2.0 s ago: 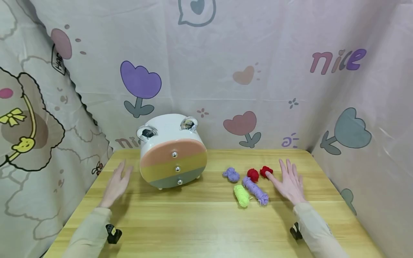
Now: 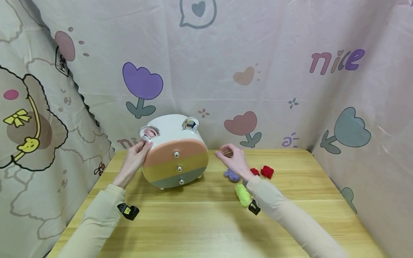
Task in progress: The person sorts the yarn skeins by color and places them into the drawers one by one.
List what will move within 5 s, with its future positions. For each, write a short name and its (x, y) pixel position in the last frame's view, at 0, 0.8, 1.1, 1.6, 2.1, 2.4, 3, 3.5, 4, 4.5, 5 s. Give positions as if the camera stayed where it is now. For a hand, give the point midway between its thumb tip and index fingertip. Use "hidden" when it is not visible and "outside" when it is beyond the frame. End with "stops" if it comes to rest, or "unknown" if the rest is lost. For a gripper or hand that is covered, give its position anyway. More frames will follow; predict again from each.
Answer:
peach drawer with silver knob: (176, 152) (176, 152) (176, 152) (176, 152) (176, 152) (176, 152) (177, 156) (179, 161) (180, 165) (181, 169) (181, 169)
right hand: (213, 152) (180, 158) (174, 158) (170, 157) (170, 157) (170, 157) (171, 162) (174, 168) (176, 173) (177, 178) (178, 179)

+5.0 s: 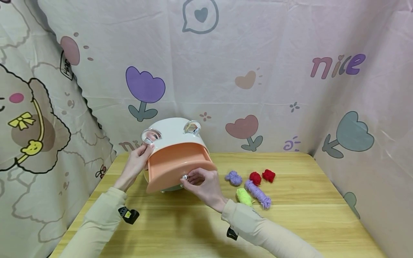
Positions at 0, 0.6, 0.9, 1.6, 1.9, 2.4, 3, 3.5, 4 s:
right hand: (179, 182) (187, 183) (202, 180) (244, 176) (254, 180) (259, 189) (259, 201) (261, 203) (262, 199)

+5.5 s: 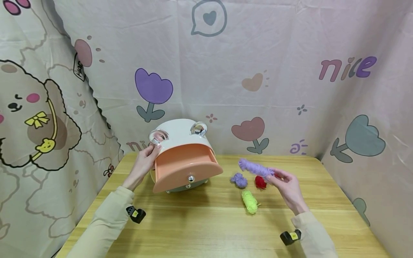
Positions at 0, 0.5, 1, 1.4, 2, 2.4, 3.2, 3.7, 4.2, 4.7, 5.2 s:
long purple yarn skein: (256, 168) (235, 156) (210, 151) (196, 151) (185, 153) (170, 169) stops
right hand: (265, 176) (244, 160) (220, 153) (207, 153) (196, 155) (199, 154) (221, 154) (233, 161) (238, 171) (237, 177) (235, 181)

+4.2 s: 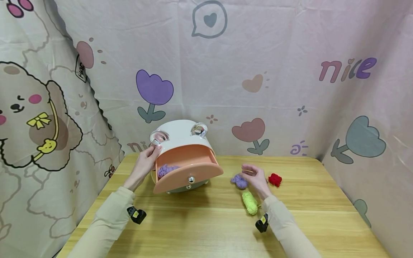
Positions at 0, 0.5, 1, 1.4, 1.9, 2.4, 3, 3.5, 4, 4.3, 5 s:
small purple yarn bundle: (239, 181) (239, 181) (239, 180) (239, 180) (239, 179) (239, 171) (234, 159) (226, 151) (211, 149) (204, 149) (201, 158)
right hand: (238, 171) (238, 178) (236, 182) (235, 183) (236, 182) (237, 173) (233, 160) (224, 152) (210, 150) (202, 150) (201, 149)

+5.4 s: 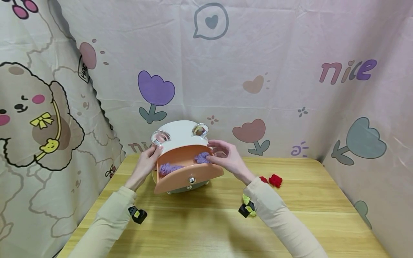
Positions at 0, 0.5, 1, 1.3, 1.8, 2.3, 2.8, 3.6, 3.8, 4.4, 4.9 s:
peach drawer with silver knob: (190, 175) (190, 175) (190, 175) (190, 175) (190, 175) (190, 175) (190, 175) (188, 167) (187, 164) (186, 158) (186, 157)
right hand: (204, 152) (210, 153) (214, 161) (209, 170) (197, 182) (189, 184) (188, 184) (185, 173) (184, 171) (181, 163) (181, 162)

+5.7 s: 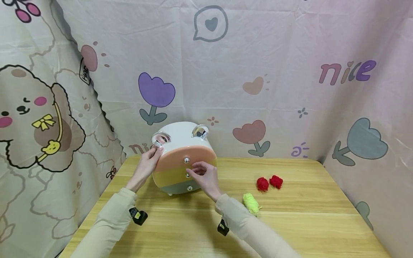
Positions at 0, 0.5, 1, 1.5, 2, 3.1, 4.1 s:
yellow drawer with silver knob: (187, 174) (187, 174) (187, 174) (188, 174) (188, 175) (189, 182) (191, 191)
right hand: (183, 171) (184, 178) (182, 178) (182, 178) (182, 179) (184, 188) (188, 199)

